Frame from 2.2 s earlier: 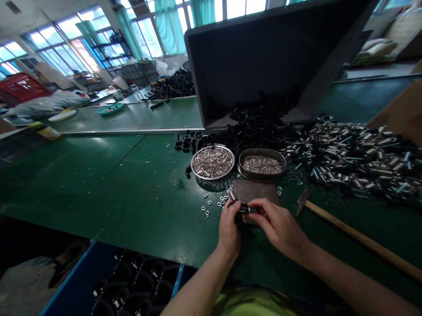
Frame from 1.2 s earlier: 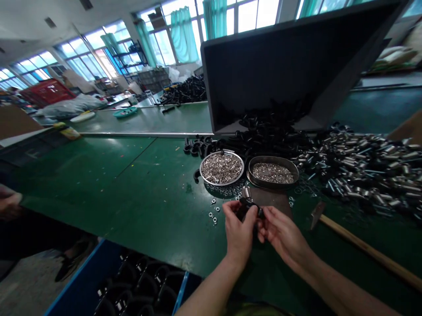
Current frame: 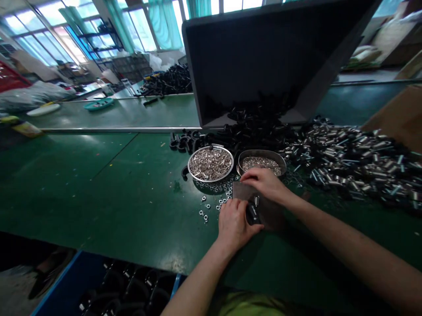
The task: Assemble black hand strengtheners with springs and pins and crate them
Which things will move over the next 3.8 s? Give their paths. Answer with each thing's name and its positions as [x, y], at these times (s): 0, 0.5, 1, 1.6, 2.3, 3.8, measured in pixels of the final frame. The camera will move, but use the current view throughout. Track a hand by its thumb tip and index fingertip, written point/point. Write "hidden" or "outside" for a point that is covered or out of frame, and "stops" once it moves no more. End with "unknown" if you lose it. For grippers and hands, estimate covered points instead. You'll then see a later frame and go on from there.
black gripper handle with spring: [252, 213] [251, 216] [255, 215] [255, 216] [248, 205] [253, 215]
left hand: [261, 227]/[250, 206] [260, 226]/[248, 210] [262, 228]/[255, 203] [261, 228]/[255, 203] [262, 211]/[248, 199] [264, 230]/[254, 207]
right hand: [243, 179]/[239, 182] [252, 208]/[247, 209] [267, 172]/[268, 171] [264, 172]/[266, 168] [269, 163]/[264, 166] [292, 212]/[292, 205]

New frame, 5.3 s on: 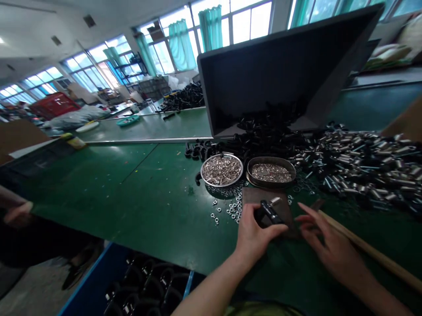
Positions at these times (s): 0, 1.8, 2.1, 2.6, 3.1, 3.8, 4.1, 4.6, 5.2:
black gripper handle with spring: [269, 213] [276, 216] [270, 223] [277, 229] [289, 238] [277, 240] [276, 242] [270, 235] [270, 233]
black hooked gripper handle: hidden [189, 167] [190, 170] [223, 201] [259, 219] [256, 225] [253, 228] stops
left hand: [284, 228]/[265, 209] [191, 164]/[190, 165] [187, 167]/[190, 166] [242, 204]/[235, 203] [298, 243]/[276, 219] [279, 241]/[259, 200] [281, 248]/[259, 208] [255, 203]/[249, 190] [223, 174]/[222, 175]
right hand: [302, 226]/[296, 208] [275, 211]/[270, 208] [273, 211]/[270, 208] [280, 210]/[273, 208] [287, 218]/[281, 222] [266, 220]/[266, 228] [265, 225]/[267, 231] [263, 203]/[270, 210] [225, 172]/[226, 169]

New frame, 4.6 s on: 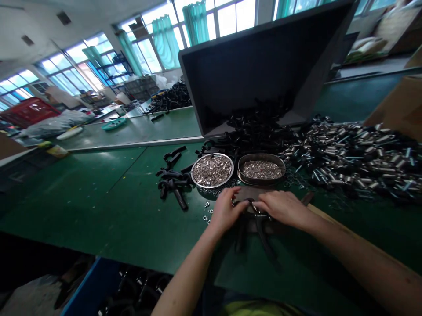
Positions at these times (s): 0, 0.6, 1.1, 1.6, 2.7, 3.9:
black gripper handle with spring: [262, 233] [262, 232] [262, 232] [263, 233] [262, 236] [244, 222]
black hooked gripper handle: [241, 226] [243, 227] [243, 227] [243, 226] [246, 212] [266, 229]
wooden-handled hammer: [330, 219] [330, 219] [330, 219] [330, 219] [298, 214] [312, 202]
left hand: [245, 202]/[240, 189] [213, 174]/[212, 175] [224, 186]/[220, 194] [246, 210]/[244, 213] [245, 226]/[254, 211] [255, 172]/[252, 172]
right hand: [254, 201]/[262, 207] [215, 173]/[217, 169] [248, 189]/[250, 192] [249, 196]/[249, 200] [288, 211]/[277, 202] [265, 167]/[262, 171]

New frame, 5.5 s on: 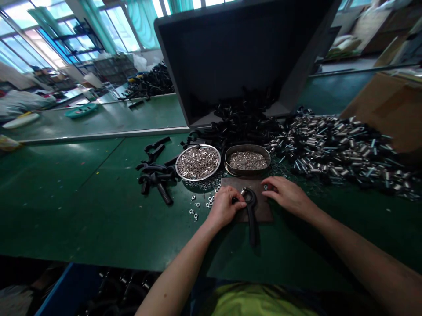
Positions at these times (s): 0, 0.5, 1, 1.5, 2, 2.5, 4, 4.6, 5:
black gripper handle with spring: [234, 205] [231, 221] [230, 220] [234, 208] [228, 205] [125, 227] [124, 235] stops
black hooked gripper handle: [252, 218] [253, 218] [253, 217] [253, 219] [245, 217] [141, 228] stops
wooden-handled hammer: [297, 192] [300, 195] [277, 193] [271, 214] [291, 208] [336, 212] stops
black gripper handle: hidden hidden hidden hidden hidden hidden [197, 200] [202, 205] [221, 208]
silver coil spring: hidden hidden hidden hidden hidden hidden [322, 159] [318, 170] [292, 176]
left hand: [246, 204]/[244, 203] [245, 203]/[241, 199] [245, 203]/[240, 197] [237, 215]/[233, 213] [229, 212]/[226, 211] [127, 226]/[127, 226] [199, 201]/[203, 197] [208, 208]/[210, 202] [240, 211]/[235, 205]
right hand: [265, 191]/[262, 185] [306, 195]/[294, 185] [277, 196]/[266, 181] [283, 213]/[269, 198] [291, 209]/[280, 196] [280, 152]/[274, 149] [316, 161]/[318, 155] [313, 168]/[313, 170] [287, 181]/[284, 169]

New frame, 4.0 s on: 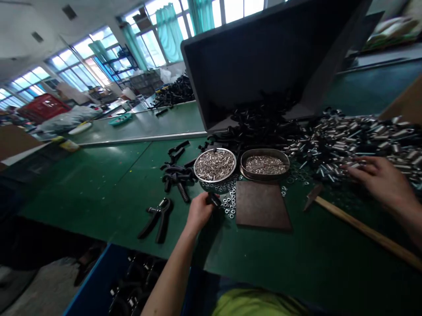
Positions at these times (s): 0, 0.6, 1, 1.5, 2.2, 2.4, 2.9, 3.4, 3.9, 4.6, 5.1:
black gripper handle: [214, 200] [218, 205] [236, 209] [245, 217] [262, 219] [268, 225] [258, 216] [264, 231] [253, 226] [251, 221] [246, 210]
silver coil spring: [354, 166] [348, 178] [313, 183] [269, 213] [273, 211] [271, 209] [266, 204] [267, 206] [262, 203] [239, 197] [238, 195]
adjustment screw with black knob: hidden hidden hidden hidden hidden hidden hidden hidden hidden [272, 197] [257, 209]
left hand: [215, 202]/[219, 198] [223, 209]/[226, 204] [255, 214]/[250, 208] [265, 222]/[262, 213] [284, 226]/[274, 223] [292, 238]/[279, 231] [266, 211]/[268, 220] [263, 204]/[274, 225] [256, 206]/[265, 221] [244, 200]/[249, 207] [245, 203]/[246, 205]
right hand: [346, 168]/[349, 161] [342, 176]/[341, 178] [308, 187]/[305, 175] [270, 215]/[267, 208] [273, 214]/[264, 210] [273, 212]/[266, 205] [286, 184]/[285, 185] [268, 209]/[266, 210] [300, 160]/[297, 159] [283, 197]/[275, 193] [257, 210]/[253, 204]

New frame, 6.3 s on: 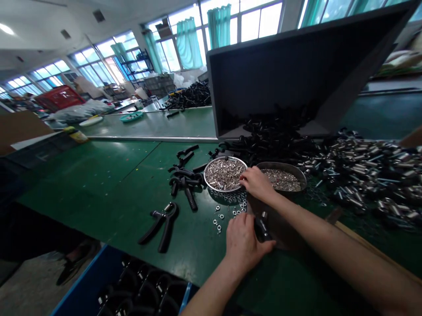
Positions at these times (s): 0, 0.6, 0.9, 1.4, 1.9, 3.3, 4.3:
wooden-handled hammer: [359, 239] [359, 239] [359, 239] [359, 239] [359, 239] [359, 239] [320, 241]
black gripper handle: [260, 228] [262, 230] [263, 230] [266, 231] [266, 231] [266, 221] [271, 232]
silver coil spring: [264, 216] [267, 215] [268, 215] [269, 216] [270, 216] [275, 208] hidden
adjustment screw with black knob: [265, 232] [267, 235] [267, 234] [270, 238] [269, 236] [274, 222] [276, 236]
left hand: [274, 241]/[260, 221] [272, 244]/[260, 222] [271, 244]/[260, 222] [272, 246]/[267, 217] [272, 247]/[266, 217] [284, 237]/[274, 212] [283, 252]/[269, 225]
right hand: [241, 182]/[242, 185] [251, 189]/[249, 192] [268, 215]/[260, 212] [276, 191]/[270, 191] [274, 182]/[273, 182] [280, 217]/[279, 219] [327, 238]/[307, 223]

